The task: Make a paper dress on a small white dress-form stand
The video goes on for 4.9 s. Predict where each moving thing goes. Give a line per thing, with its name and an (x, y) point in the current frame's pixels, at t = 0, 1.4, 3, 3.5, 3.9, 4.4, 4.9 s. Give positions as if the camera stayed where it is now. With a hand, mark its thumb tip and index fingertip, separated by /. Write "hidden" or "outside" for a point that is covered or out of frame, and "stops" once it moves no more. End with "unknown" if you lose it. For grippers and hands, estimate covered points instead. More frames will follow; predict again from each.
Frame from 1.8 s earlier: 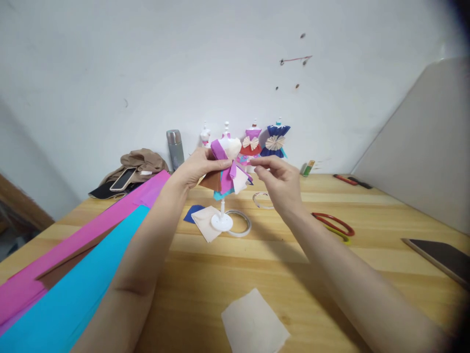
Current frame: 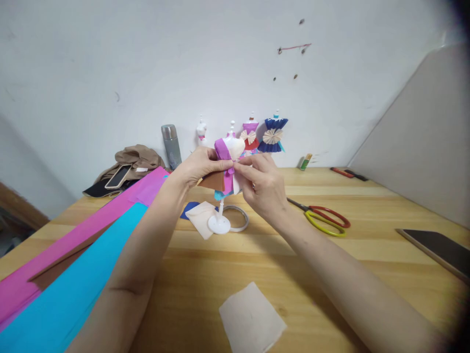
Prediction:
white dress form with multicolored paper dress: (224, 176) (213, 173) hidden hidden hidden (231, 199) (233, 203)
scissors with red and yellow handles: (313, 213) (310, 212) (306, 219) (303, 213) (295, 216) (295, 219) (292, 222)
left hand: (241, 167)/(230, 166) (212, 156)/(205, 155) unknown
right hand: (238, 169)/(224, 168) (316, 222)/(309, 220) (307, 258)/(281, 223) (302, 238)/(288, 219) (289, 237)/(282, 219) (289, 242)/(279, 222) (283, 241)/(278, 225)

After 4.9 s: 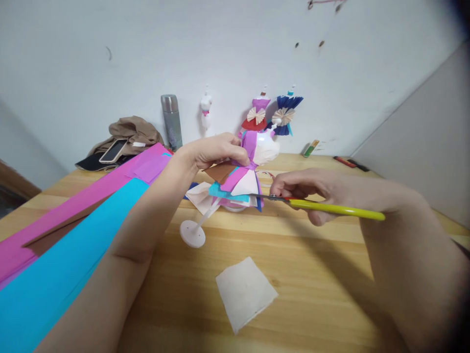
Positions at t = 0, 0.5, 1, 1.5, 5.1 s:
scissors with red and yellow handles: (295, 203) (296, 205) (297, 205) (296, 206) (259, 174)
left hand: (247, 166)/(235, 157) (253, 171)/(240, 164) (255, 173)/(244, 166) (251, 172)/(243, 169) unknown
right hand: (290, 219)/(284, 204) (294, 225)/(287, 205) (292, 225)/(288, 206) (289, 224)/(287, 206) (247, 168)/(241, 165)

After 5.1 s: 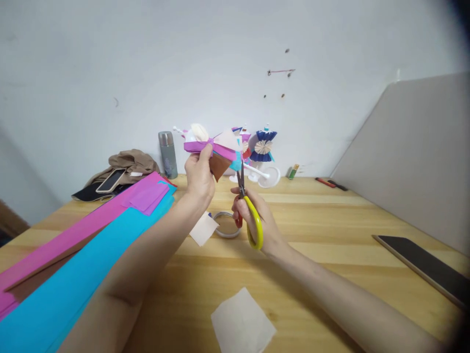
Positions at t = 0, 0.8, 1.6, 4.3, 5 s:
white dress form with multicolored paper dress: hidden (227, 153) (227, 154) (227, 199) (225, 203)
scissors with red and yellow handles: (245, 202) (247, 200) (246, 202) hidden (301, 232)

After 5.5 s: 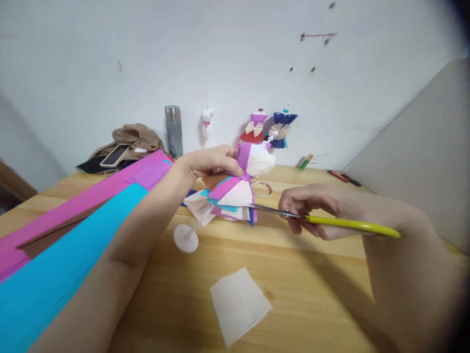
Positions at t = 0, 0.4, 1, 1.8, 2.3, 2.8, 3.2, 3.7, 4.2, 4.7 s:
white dress form with multicolored paper dress: (233, 186) (233, 189) (240, 197) (240, 196) (239, 196) (239, 195) (239, 193) (240, 194) stops
scissors with red and yellow handles: (308, 219) (306, 223) (299, 224) (296, 223) (294, 223) (300, 223) (303, 223) (301, 221) (297, 221) (297, 223)
left hand: (242, 178)/(247, 176) (245, 181)/(250, 178) (252, 189)/(251, 184) (251, 189)/(247, 187) (251, 189)/(248, 187) (250, 187)/(245, 187) (249, 185)/(245, 184) (251, 187)/(248, 186) stops
right hand: (307, 237)/(289, 221) (307, 244)/(292, 230) (297, 242)/(293, 227) (290, 244)/(290, 227) (290, 244)/(285, 228) (299, 239)/(300, 229) (304, 243)/(304, 231) (301, 243)/(299, 231) (298, 244)/(299, 232) (306, 250)/(297, 229)

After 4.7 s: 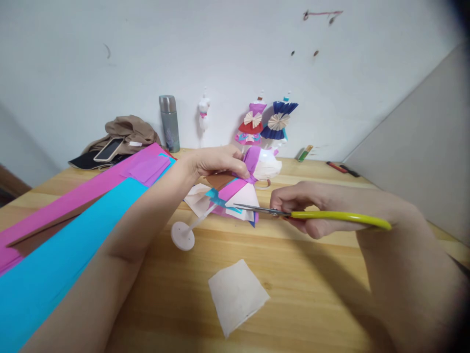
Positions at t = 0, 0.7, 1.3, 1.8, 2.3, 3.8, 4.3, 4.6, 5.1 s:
white dress form with multicolored paper dress: (238, 189) (238, 190) (238, 189) (239, 189) (240, 189) (240, 190) (234, 182) (230, 177) (230, 170)
scissors with red and yellow handles: (296, 215) (294, 215) (297, 215) (297, 215) (294, 214) (288, 216) (292, 223) (298, 225) (306, 204)
right hand: (304, 242)/(296, 221) (287, 241)/(288, 219) (301, 241)/(295, 219) (299, 239)/(296, 222) (291, 238)/(289, 221) (283, 245)/(289, 219) (297, 267)/(282, 224) (312, 273)/(292, 227) (309, 232)/(293, 210)

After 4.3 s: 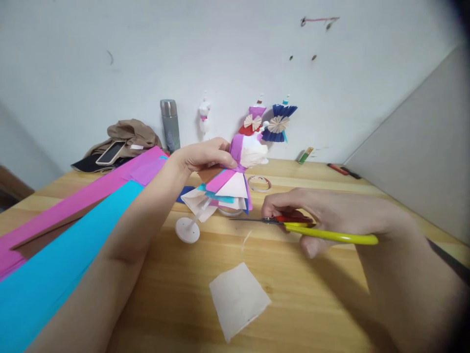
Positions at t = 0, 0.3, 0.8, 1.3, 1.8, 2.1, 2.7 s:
white dress form with multicolored paper dress: (234, 185) (231, 180) (231, 173) (234, 177) (238, 180) (239, 183) hidden
scissors with red and yellow handles: (292, 227) (298, 229) (306, 207) (305, 204) (301, 209) (297, 210) (297, 211)
right hand: (298, 270)/(283, 227) (313, 276)/(293, 230) (309, 236)/(293, 213) (304, 227)/(295, 210) (291, 228)/(294, 213) (285, 227)/(292, 215) (288, 231)/(295, 216)

